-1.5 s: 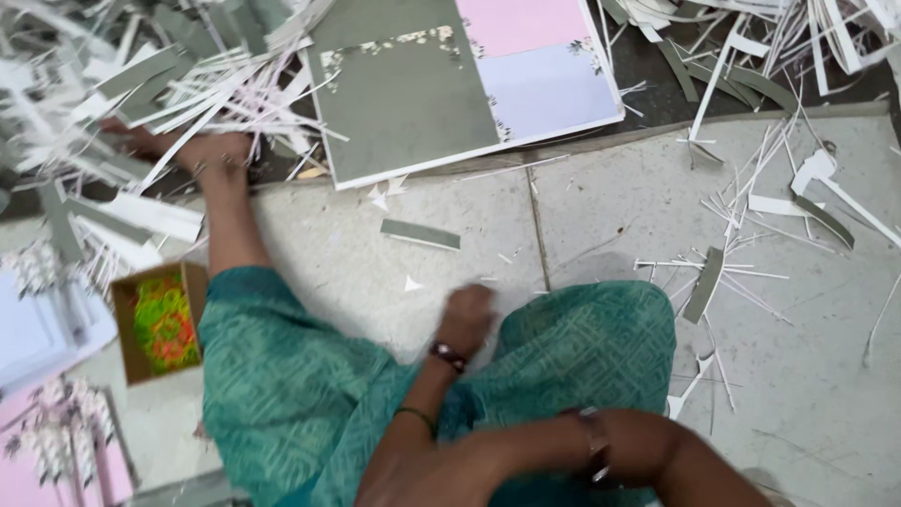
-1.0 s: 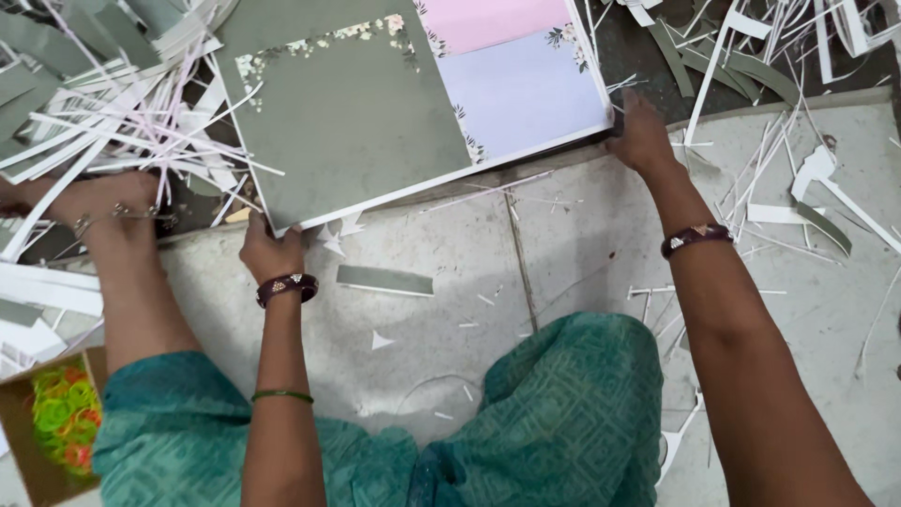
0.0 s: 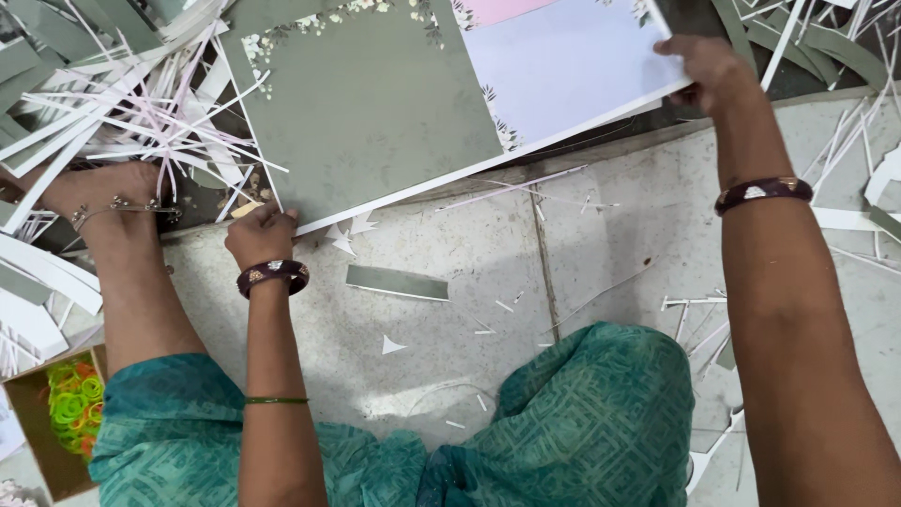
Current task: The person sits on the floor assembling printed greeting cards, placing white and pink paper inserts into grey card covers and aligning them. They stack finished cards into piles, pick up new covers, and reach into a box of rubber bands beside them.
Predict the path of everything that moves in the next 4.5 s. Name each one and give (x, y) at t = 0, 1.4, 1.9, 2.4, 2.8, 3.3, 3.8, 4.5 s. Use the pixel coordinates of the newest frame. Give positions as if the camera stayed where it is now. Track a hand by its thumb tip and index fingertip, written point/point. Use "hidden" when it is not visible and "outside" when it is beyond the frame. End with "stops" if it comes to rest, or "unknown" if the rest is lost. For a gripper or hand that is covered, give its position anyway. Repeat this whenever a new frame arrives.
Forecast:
stack of grey printed card sheets: (436, 56) (471, 226) (477, 223) (476, 246) (462, 276) (475, 304) (435, 297) (408, 307)
stack of pink floral cards: (507, 7) (564, 157) (583, 153) (660, 246) (656, 284) (680, 319) (548, 266) (502, 264)
left hand: (292, 208)/(279, 200) (315, 238)/(299, 240) (286, 213)/(285, 211) (201, 319)/(186, 293) (172, 327)/(167, 299) (201, 343)/(154, 307) (226, 271)/(226, 270) (398, 190)/(382, 163)
right hand: (660, 38)/(663, 53) (633, 149)/(642, 151) (664, 116)/(661, 111) (755, 193)/(755, 183) (765, 224)/(768, 186) (797, 212)/(801, 207) (595, 155)/(603, 156) (547, 175)/(542, 176)

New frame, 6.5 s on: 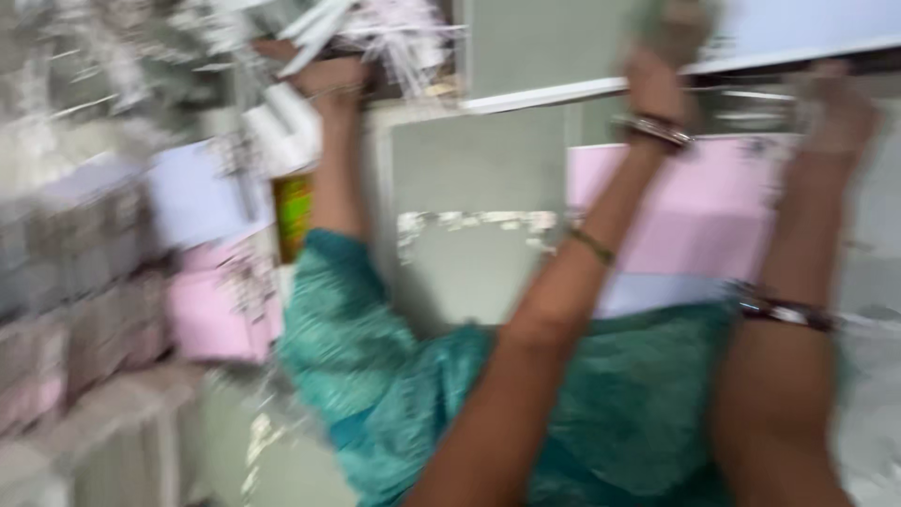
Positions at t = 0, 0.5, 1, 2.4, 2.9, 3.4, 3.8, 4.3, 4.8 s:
stack of round grey cutouts: (673, 28) (341, 271) (199, 455) (513, 237) (510, 236) (525, 232) (511, 226) (519, 227) (338, 282)
stack of hexagonal grey cutouts: hidden hidden hidden (667, 111) (811, 38) (527, 233) (514, 230) (521, 233) (336, 281)
left hand: outside (351, 254)/(343, 244) (218, 390)/(204, 354) (537, 222)/(542, 215) (531, 214)/(536, 204) (532, 201)/(550, 187) (557, 209)/(542, 181) (557, 219)/(535, 181) (355, 226)/(358, 212)
right hand: (854, 43)/(828, 40) (643, 103)/(664, 36) (650, 82)/(654, 41) (688, 95)/(705, 83) (849, 10)/outside (550, 206)/(559, 179) (550, 213)/(551, 175) (566, 209)/(563, 167) (559, 185)/(563, 158)

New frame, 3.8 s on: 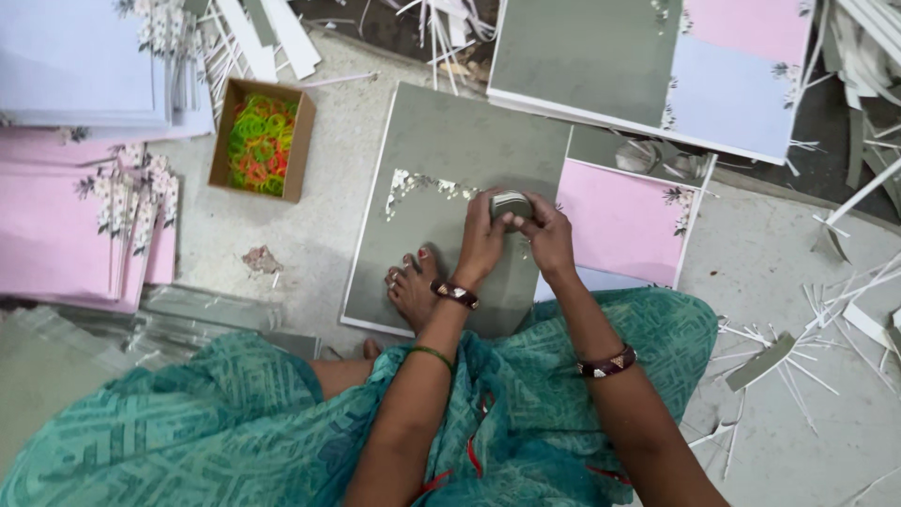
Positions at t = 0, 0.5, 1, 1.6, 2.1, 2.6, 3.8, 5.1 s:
stack of round grey cutouts: (508, 206) (512, 210) (295, 224) (248, 257) (260, 257) stops
stack of hexagonal grey cutouts: (511, 210) (514, 215) (292, 222) (245, 254) (254, 255) stops
stack of round grey cutouts: hidden hidden hidden hidden (568, 153) (572, 153) (642, 136) (478, 182)
left hand: (509, 214)/(502, 187) (506, 224)/(503, 184) (294, 177)/(298, 164) (243, 250)/(221, 225) (431, 198)/(432, 182) (550, 144)/(556, 133) (564, 129)/(562, 127) (460, 182)/(458, 174)
right hand: (510, 214)/(518, 182) (517, 216)/(527, 179) (519, 193)/(527, 172) (612, 153)/(614, 136) (559, 157)/(579, 139) (563, 154)/(580, 134) (626, 122)/(634, 116) (491, 212)/(484, 221)

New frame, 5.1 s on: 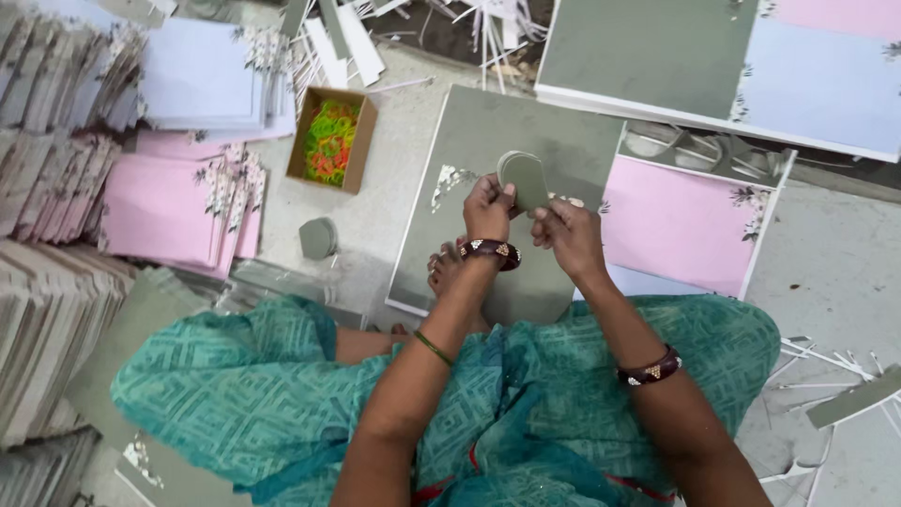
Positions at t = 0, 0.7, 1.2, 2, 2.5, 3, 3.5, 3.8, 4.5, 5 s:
stack of round grey cutouts: (522, 179) (274, 221) (318, 235) stops
stack of pink floral cards: (681, 225) (681, 225) (681, 225) (681, 225) (681, 225) (681, 225) (684, 224) (686, 227) (693, 247) (674, 231)
left hand: (512, 181)/(511, 173) (307, 221)/(303, 206) (330, 239)/(341, 244) (380, 243)/(390, 230) (446, 209)/(423, 183) (561, 211)/(570, 193) (668, 177)/(672, 148) (685, 196)/(680, 180) (689, 205)/(670, 198) (694, 239)/(735, 221)
right hand: (539, 210)/(532, 219) (550, 241)/(544, 236) (558, 247)/(546, 246) (651, 26)/(656, 59) (643, 181)/(651, 156) (741, 173)/(752, 193) (748, 161)/(746, 174) (751, 179)/(746, 193) (754, 211)/(743, 226) (749, 192)/(727, 205)

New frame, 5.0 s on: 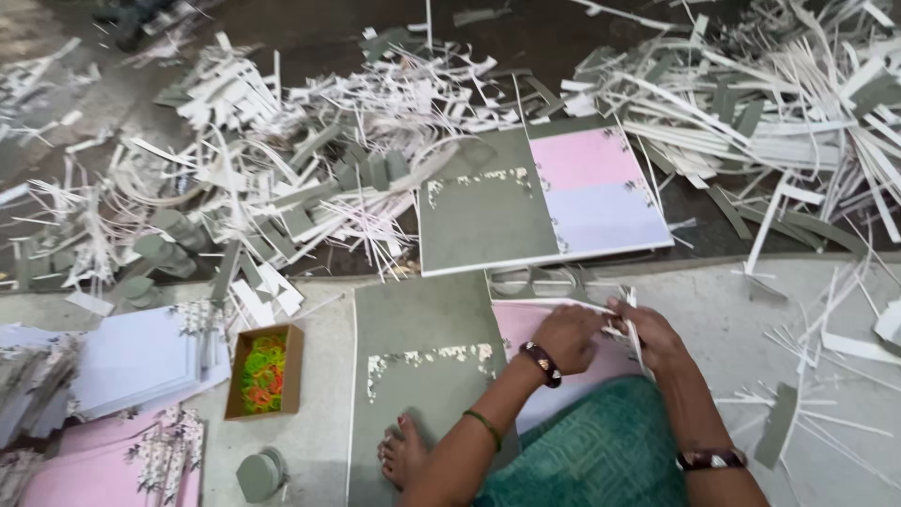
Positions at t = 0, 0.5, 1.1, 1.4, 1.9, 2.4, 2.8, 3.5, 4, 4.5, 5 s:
stack of grey printed card sheets: (472, 387) (472, 387) (472, 387) (472, 387) (468, 373) (469, 371) (459, 378) (436, 386) (437, 385) (434, 383) (420, 381)
stack of pink floral cards: (563, 342) (546, 330) (524, 307) (527, 309) (564, 327) (563, 324) (565, 324) (608, 384) (595, 348) (582, 364) (592, 370)
left hand: (591, 343)/(609, 318) (567, 336)/(552, 328) (549, 293)/(540, 277) (529, 297)/(532, 272) (528, 305)/(532, 293) (472, 259)/(456, 285) (459, 257)/(454, 286) (447, 260)/(440, 285) (446, 361)/(451, 338) (492, 398)/(498, 379) (502, 415)/(497, 399)
right hand: (607, 294)/(600, 308) (570, 261)/(581, 280) (548, 277)/(547, 267) (557, 296)/(562, 287) (543, 324)/(546, 302) (530, 332)/(527, 316) (523, 344)/(522, 339) (630, 430)/(612, 415) (595, 375)/(580, 370) (537, 408)/(514, 382) (532, 430)/(532, 421)

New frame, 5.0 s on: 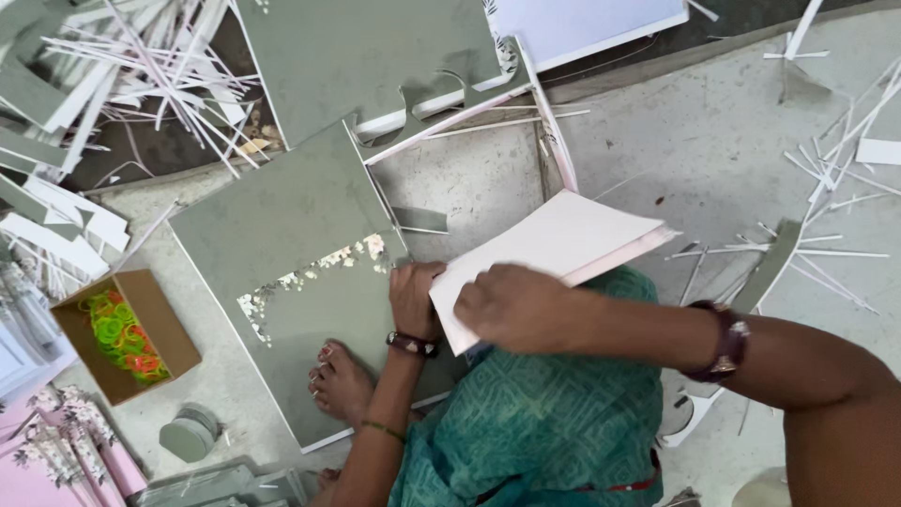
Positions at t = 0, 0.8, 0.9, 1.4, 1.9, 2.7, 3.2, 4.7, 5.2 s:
stack of pink floral cards: (552, 261) (780, 192) outside outside (426, 232) (444, 213) (463, 227) (443, 268) (457, 269)
bunch of white trim strips: hidden hidden hidden hidden hidden (374, 306) (427, 349) (382, 260) (370, 309)
left hand: (450, 286)/(442, 270) (563, 181)/(579, 155) (502, 225)/(506, 199) (481, 204)/(454, 154) (365, 253)/(348, 232) (375, 259)/(370, 239) (409, 268)/(397, 277) (391, 244)/(403, 248) (366, 268)/(390, 276)
right hand: (484, 325)/(482, 314) (858, 229)/(877, 201) outside outside (447, 231)/(441, 194) (468, 214)/(475, 189) (482, 202)/(480, 171) (390, 269)/(372, 228) (415, 282)/(404, 246)

